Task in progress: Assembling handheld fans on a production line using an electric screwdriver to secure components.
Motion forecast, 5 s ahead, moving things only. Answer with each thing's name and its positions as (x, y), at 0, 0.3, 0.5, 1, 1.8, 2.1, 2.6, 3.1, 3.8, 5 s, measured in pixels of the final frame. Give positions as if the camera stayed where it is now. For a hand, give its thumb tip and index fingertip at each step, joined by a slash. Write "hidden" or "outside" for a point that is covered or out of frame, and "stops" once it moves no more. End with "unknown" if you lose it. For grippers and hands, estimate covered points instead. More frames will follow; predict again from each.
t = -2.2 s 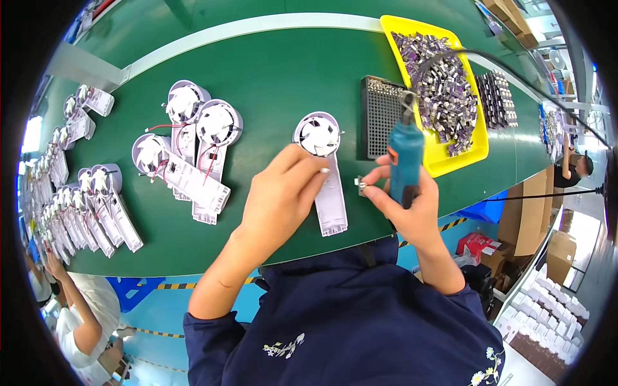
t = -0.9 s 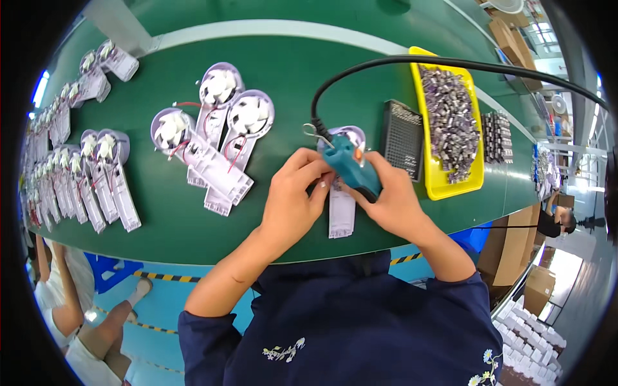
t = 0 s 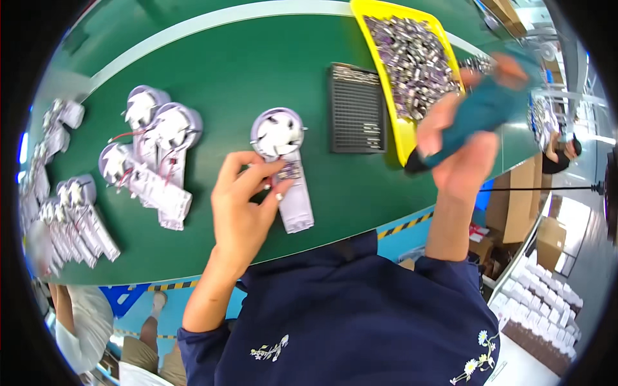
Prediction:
teal electric screwdriver: (478, 111) (497, 142) (493, 154) (487, 142) (516, 164) (513, 176) (505, 201) (469, 203) (427, 211) (370, 138)
lilac handheld fan shell: (287, 166) (309, 148) (313, 146) (310, 148) (316, 143) (317, 140) (317, 140) (318, 146) stops
small purple circuit board: (288, 171) (311, 153) (314, 151) (312, 155) (317, 148) (317, 149) (318, 149) (319, 150) hidden (315, 147)
left hand: (285, 182)/(279, 163) (306, 164)/(300, 144) (310, 163)/(305, 143) (308, 167)/(303, 146) (317, 177)/(325, 143) (335, 182)/(344, 167) (329, 182)/(331, 146) (319, 161)/(318, 146) (312, 167)/(314, 153) (299, 149)/(296, 135)
right hand: (488, 157)/(450, 83) (515, 199)/(496, 99) (501, 209)/(484, 118) (496, 201)/(470, 115) (544, 212)/(524, 131) (539, 230)/(517, 144) (513, 259)/(499, 169) (466, 264)/(438, 159) (400, 262)/(376, 176) (338, 163)/(345, 139)

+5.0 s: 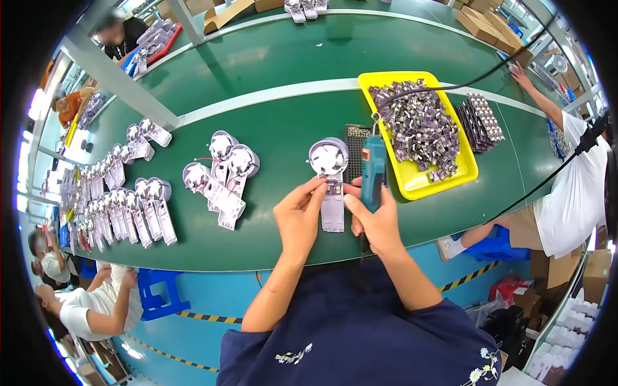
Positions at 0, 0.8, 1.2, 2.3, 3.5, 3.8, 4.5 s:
teal electric screwdriver: (373, 179) (404, 128) (448, 203) (446, 207) (399, 215) (343, 194) (295, 169)
lilac handheld fan shell: (331, 183) (372, 115) (354, 27) (333, 6) stops
lilac handheld fan shell: (238, 181) (238, 181) (238, 181) (238, 181) (232, 205) (264, 201) (269, 200)
lilac handheld fan shell: (219, 166) (219, 166) (219, 166) (219, 166) (219, 166) (219, 166) (233, 178)
lilac handheld fan shell: (213, 190) (213, 190) (213, 190) (213, 190) (207, 175) (218, 184) (213, 189)
small purple circuit board: (333, 187) (368, 119) hidden hidden hidden hidden hidden
left hand: (322, 188)/(321, 179) (356, 112)/(355, 106) (345, 22)/(343, 22) (219, 163)/(209, 146) (222, 193)/(221, 171) (238, 198)/(222, 170) (237, 206)/(234, 180)
right hand: (348, 197)/(356, 182) (383, 133)/(386, 131) (431, 208)/(429, 198) (457, 209)/(438, 194) (394, 228)/(384, 217) (318, 211)/(327, 194) (276, 199)/(293, 185)

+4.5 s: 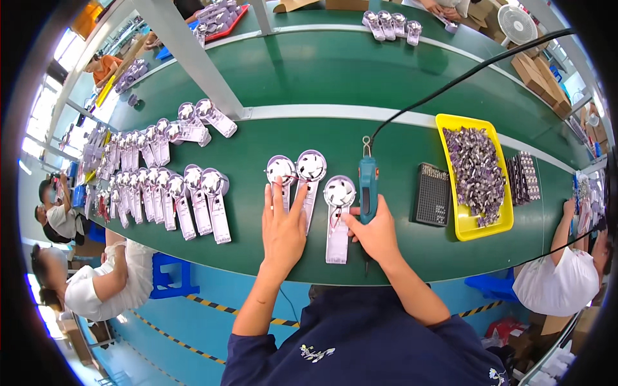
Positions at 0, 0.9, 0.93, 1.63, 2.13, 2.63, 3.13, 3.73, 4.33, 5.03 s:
teal electric screwdriver: (367, 191) (499, 185) (501, 179) (466, 142) (420, 182) (405, 182) (393, 188) (398, 184) (383, 192) (391, 189)
lilac handheld fan shell: (338, 216) (338, 203) (340, 201) (365, 203) (369, 199) (368, 204) (367, 208) (365, 204) (361, 206) (360, 206)
lilac handheld fan shell: (308, 188) (291, 199) stops
lilac handheld fan shell: (281, 193) (265, 208) stops
small purple circuit board: hidden hidden hidden hidden (396, 213) (384, 208) (372, 207) (377, 207) (369, 208) (371, 209)
left hand: (301, 215)/(304, 189) (335, 210)/(341, 194) (338, 210)/(344, 195) (356, 206)/(358, 202) (358, 199)/(356, 196) (355, 203)/(363, 204) (364, 208)/(361, 210) (360, 201)/(361, 198) stops
right hand: (344, 216)/(361, 205) (484, 202)/(489, 186) (487, 193)/(493, 177) (471, 157)/(477, 147) (402, 205)/(407, 193) (388, 205)/(391, 190) (380, 209)/(385, 197) (381, 208)/(385, 185) (377, 213)/(381, 198) (377, 212)/(383, 197)

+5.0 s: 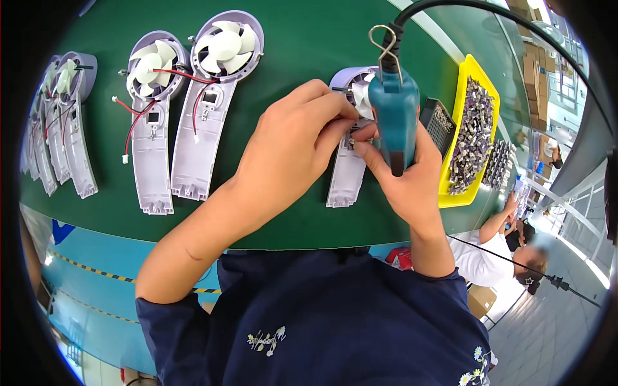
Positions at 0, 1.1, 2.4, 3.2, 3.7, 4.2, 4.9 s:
teal electric screwdriver: (394, 121) (396, 114) (504, 230) (501, 222) (507, 235) (498, 240) (482, 259)
lilac handheld fan shell: (351, 143) (348, 142) (423, 163) (420, 159) (409, 159) (388, 155) (389, 158)
small purple circuit board: (353, 142) (351, 142) (370, 154) (367, 155) (370, 157) (383, 157) (386, 160)
left hand: (342, 123)/(345, 117) (339, 125)/(344, 118) (359, 161)/(366, 140) (359, 165)/(367, 144) (364, 165)/(372, 146) (371, 165)/(380, 144) (383, 165)/(387, 147)
right hand: (359, 147)/(375, 127) (358, 143)/(370, 125) (499, 268)/(522, 211) (496, 262)/(509, 202) (501, 277)/(522, 220) (486, 290)/(511, 217) (474, 287)/(488, 212)

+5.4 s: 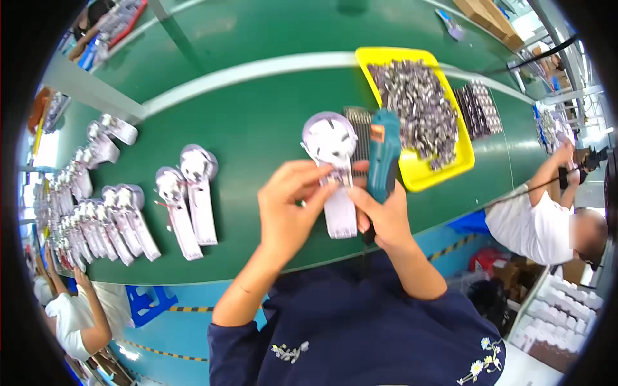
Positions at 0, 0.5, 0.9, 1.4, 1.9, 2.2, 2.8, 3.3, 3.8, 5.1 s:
teal electric screwdriver: (382, 162) (404, 146) (442, 138) (477, 158) (409, 198) (392, 201) (445, 94) (458, 93) (313, 145) (318, 157)
lilac handheld fan shell: (336, 174) (383, 149) (367, 13) outside outside outside hidden hidden hidden hidden
lilac handheld fan shell: (199, 191) (199, 191) (199, 191) (199, 191) (199, 191) (199, 191) (227, 193) (296, 185) (296, 189) (299, 191)
small purple circuit board: (338, 178) (366, 156) (352, 25) hidden hidden hidden hidden hidden hidden hidden
left hand: (329, 188)/(327, 168) (358, 162)/(359, 144) (351, 23)/(348, 18) outside (221, 58)/(215, 54) (198, 208)/(180, 187) (217, 188)/(214, 185) (279, 182)/(281, 177) (279, 185)/(289, 181) (289, 187)/(289, 180)
right hand: (349, 193)/(354, 170) (377, 164)/(382, 155) (422, 143)/(422, 139) (457, 164)/(451, 160) (430, 200)/(386, 206) (412, 206)/(373, 206) (438, 120)/(444, 102) (432, 113)/(437, 103) (303, 180)/(311, 164) (311, 193)/(315, 169)

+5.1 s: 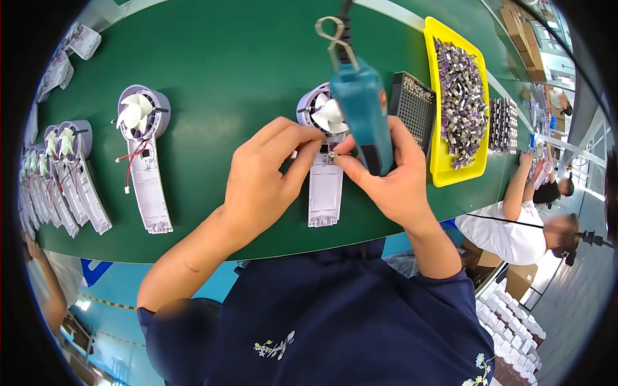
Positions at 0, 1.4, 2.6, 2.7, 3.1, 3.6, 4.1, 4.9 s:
teal electric screwdriver: (364, 118) (526, 197) (510, 192) (510, 188) (519, 203) (512, 196) (510, 199) (505, 201)
lilac handheld fan shell: (326, 154) (321, 151) (339, 150) (339, 149) (351, 148) (354, 146) stops
small purple circuit board: (331, 156) (326, 156) (351, 155) (351, 155) (361, 153) stops
left hand: (312, 145)/(316, 137) (318, 169)/(317, 148) (348, 165)/(344, 146) (348, 166)/(345, 146) (355, 164)/(358, 143) (359, 173)/(368, 157) (359, 170)/(367, 159) (355, 164)/(363, 141)
right hand: (340, 161)/(354, 131) (541, 237)/(542, 160) (505, 240)/(513, 164) (511, 235)/(517, 161) (531, 256)/(541, 184) (519, 254)/(531, 169) (520, 255)/(528, 170) (511, 268)/(522, 175)

